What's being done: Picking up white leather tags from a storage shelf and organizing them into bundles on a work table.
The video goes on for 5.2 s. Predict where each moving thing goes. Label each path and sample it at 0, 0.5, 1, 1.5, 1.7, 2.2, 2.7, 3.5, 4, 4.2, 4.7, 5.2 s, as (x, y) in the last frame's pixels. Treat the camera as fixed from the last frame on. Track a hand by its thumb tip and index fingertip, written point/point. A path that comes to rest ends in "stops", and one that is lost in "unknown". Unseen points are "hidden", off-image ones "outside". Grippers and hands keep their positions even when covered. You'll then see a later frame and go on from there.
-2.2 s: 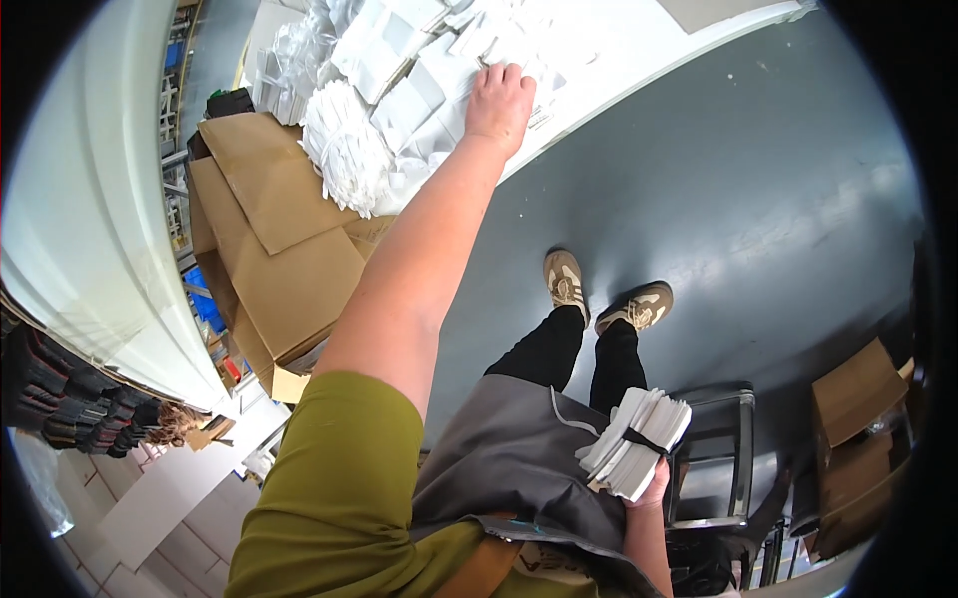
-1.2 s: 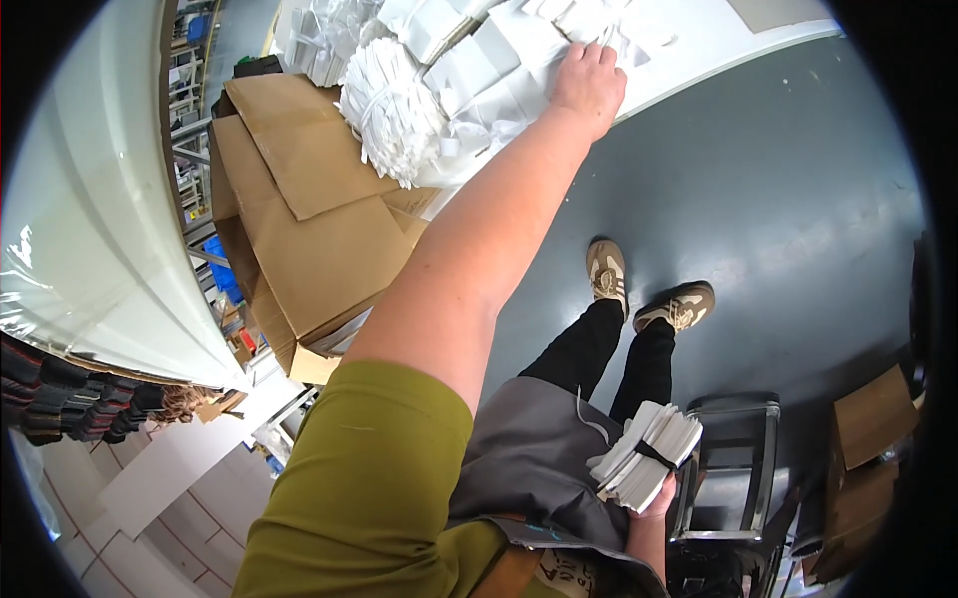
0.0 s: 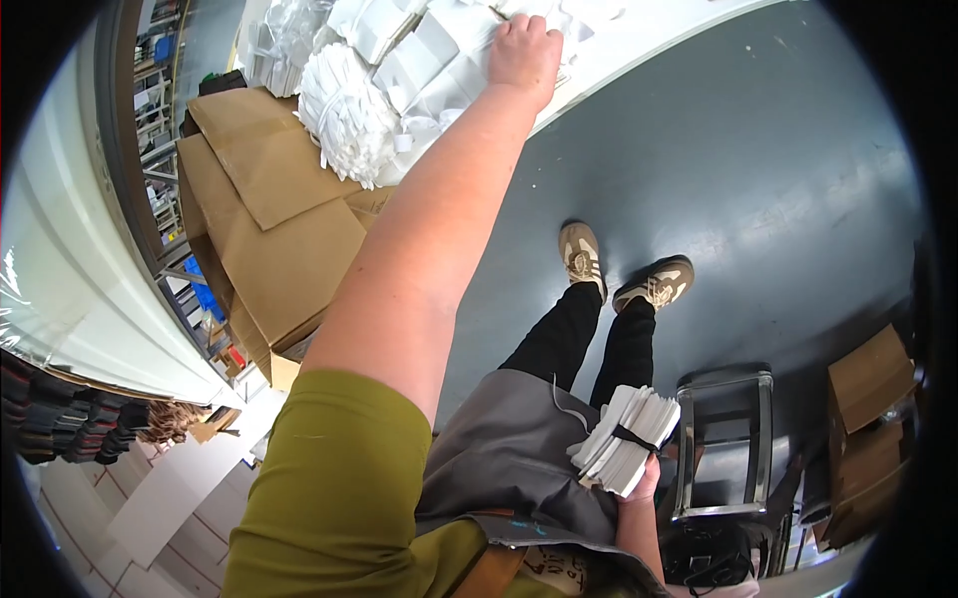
white tag bundle tied with black band: (627, 440) (630, 439) (625, 438) (628, 438) (631, 433) (634, 425) (637, 416) (572, 84) (585, 81) (592, 71) (583, 67) (573, 65)
loose stack of white tags: hidden hidden (505, 104) (511, 60) (524, 64) (531, 58) (528, 89) (524, 104) (522, 113) (521, 117) stops
left hand: (545, 56)/(548, 49) (555, 69)/(564, 61) (550, 101)/(551, 115) (485, 48)/(523, 72) (499, 56)/(533, 77) (508, 53)/(538, 57) (514, 78)/(522, 74) (505, 84)/(533, 74) (510, 85)/(534, 76) (507, 93)/(518, 90) (510, 95)/(522, 89) (510, 92)/(527, 89)

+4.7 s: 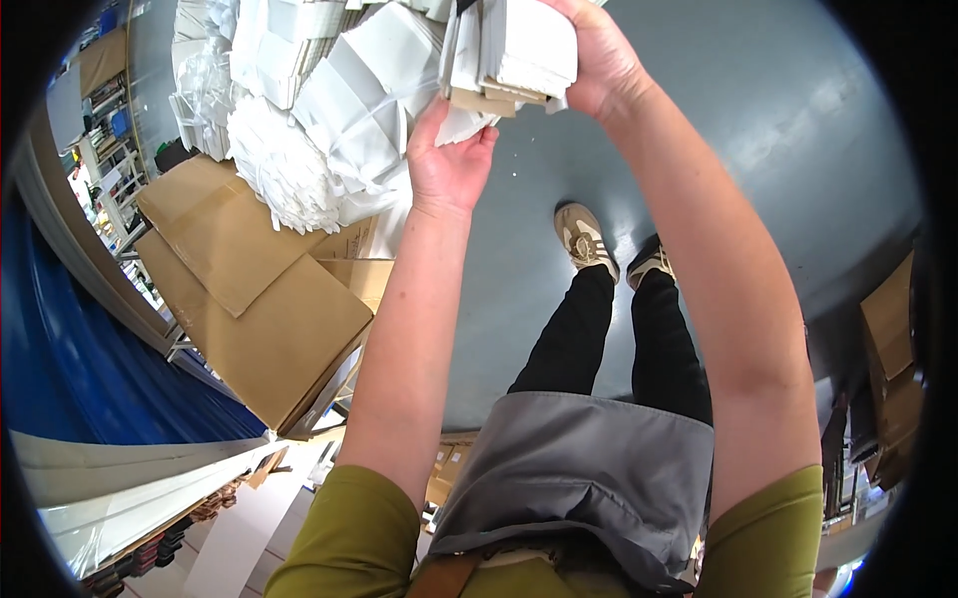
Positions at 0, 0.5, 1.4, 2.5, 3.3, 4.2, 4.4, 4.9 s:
white tag bundle tied with black band: (510, 42) (497, 43) (480, 39) (475, 37) (475, 41) (465, 38) (467, 37) (473, 38)
loose stack of white tags: (465, 123) (470, 120) (476, 129) (482, 138) (481, 144) (459, 157) (481, 162) (494, 195)
left hand: (439, 99)/(456, 84) (436, 97)/(461, 83) (450, 111)/(478, 100) (454, 125)/(496, 108) (459, 116)/(479, 104) (430, 128)/(481, 130) (479, 148)/(492, 143) (495, 222)/(506, 195)

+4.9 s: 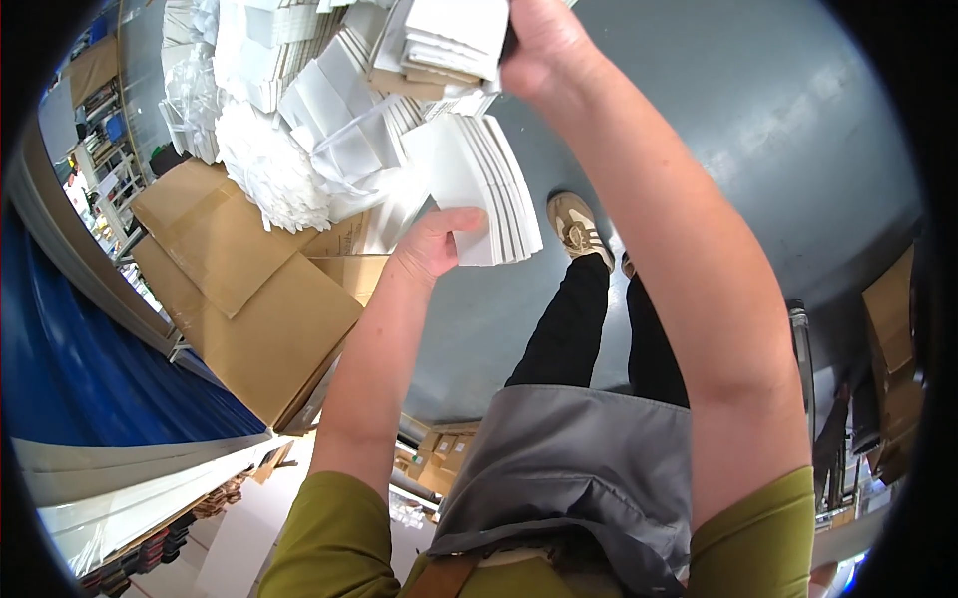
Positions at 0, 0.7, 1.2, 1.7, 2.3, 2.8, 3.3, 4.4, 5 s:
white tag bundle tied with black band: (443, 34) (669, 260) (673, 288) (668, 310) (722, 309) (689, 250) (711, 19) outside outside
loose stack of white tags: (479, 188) (564, 251) (596, 314) (598, 312) (673, 319) (638, 251) (650, 8) outside outside
left hand: (479, 216)/(491, 188) (551, 291)/(572, 237) (582, 339)/(596, 287) (576, 334)/(602, 293) (660, 339)/(665, 298) (637, 269)/(645, 242) (637, 24)/(649, 30) outside (620, 77)/(618, 55)
right hand: outside (700, 298)/(664, 238) (693, 318)/(660, 270) (671, 356)/(665, 273) (721, 346)/(710, 277) (681, 273)/(688, 224) (710, 23)/(683, 16) outside outside

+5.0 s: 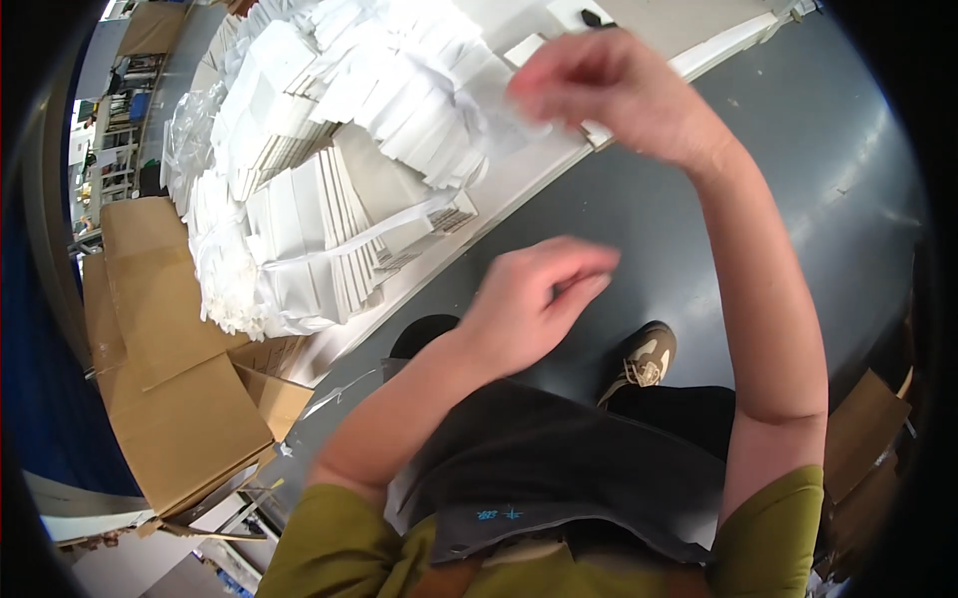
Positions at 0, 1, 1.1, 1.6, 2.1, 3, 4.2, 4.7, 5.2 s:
loose stack of white tags: (534, 57) (534, 57) (534, 57) (534, 57) (534, 57) (534, 57) (557, 82) (607, 164) (577, 224)
left hand: (584, 272)/(587, 245) (365, 267)/(343, 200) (365, 258)/(340, 191) (365, 199)/(372, 182) (345, 137)/(345, 129) (418, 226)/(431, 181) (587, 91)/(584, 118) (583, 145)/(610, 155) (516, 199)/(598, 191)
right hand: (539, 112)/(530, 97) (404, 228)/(435, 241) (401, 228)/(433, 238) (453, 202)/(444, 190) (435, 175)/(436, 174) (446, 209)/(444, 203) (586, 100)/(585, 114) (622, 200)/(654, 203) (604, 306)/(629, 260)

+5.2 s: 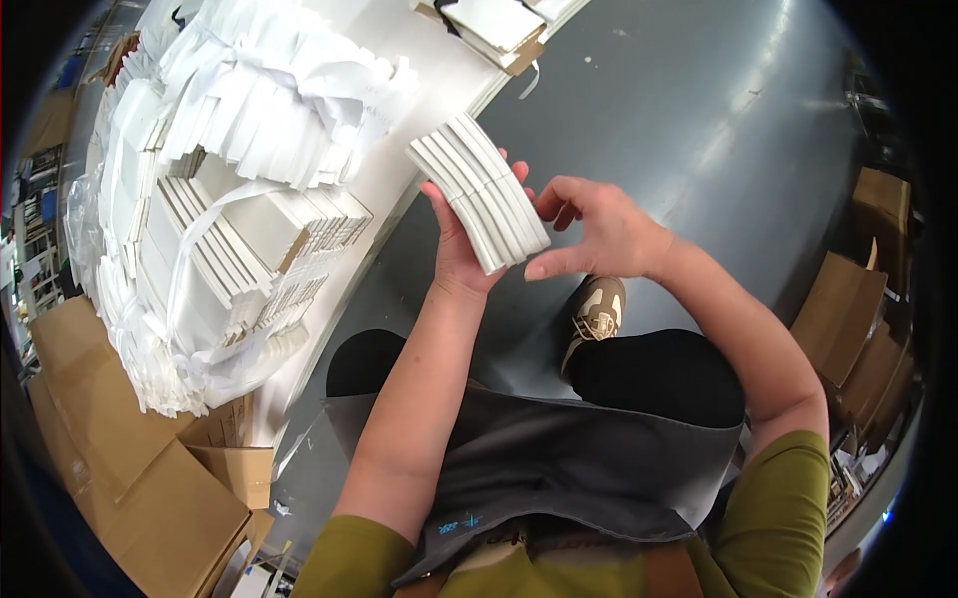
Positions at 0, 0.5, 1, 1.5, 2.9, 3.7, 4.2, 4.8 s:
loose stack of white tags: (481, 193) (466, 211) (459, 212) (455, 211) (477, 177) (468, 76) (460, 93) (460, 93)
left hand: (414, 187)/(499, 155) (404, 203)/(488, 162) (402, 206)/(495, 163) (402, 209)/(489, 161) (466, 145)/(477, 145) (486, 58)/(459, 62) (483, 210)/(482, 180) (274, 239)/(292, 208)
right hand: (536, 272)/(550, 216) (530, 242)/(524, 212) (525, 249)/(521, 207) (513, 258)/(518, 199) (507, 215)/(524, 185) (501, 95)/(492, 101) (501, 135)/(520, 140) (340, 233)/(347, 235)

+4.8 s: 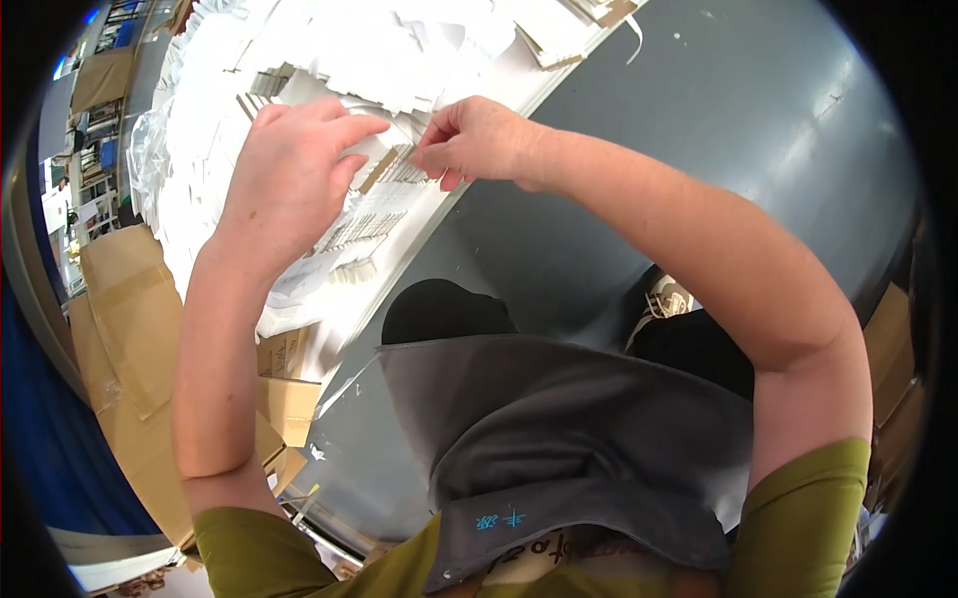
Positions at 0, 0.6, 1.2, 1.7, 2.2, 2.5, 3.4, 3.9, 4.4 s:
left hand: (355, 158)/(377, 128) (358, 163)/(379, 130) (382, 164)/(379, 135) (379, 165)/(384, 140) (382, 165)/(395, 134) (381, 165)/(393, 140) (390, 166)/(404, 142) (388, 155)/(416, 140) (384, 150)/(409, 142)
right hand: (424, 162)/(431, 167) (484, 185)/(484, 186) (496, 175)/(500, 180) (490, 179)/(495, 180) (499, 176)/(496, 178) (495, 174)/(496, 176) (503, 172)/(507, 170) (507, 167)/(509, 162) (513, 166)/(512, 160)

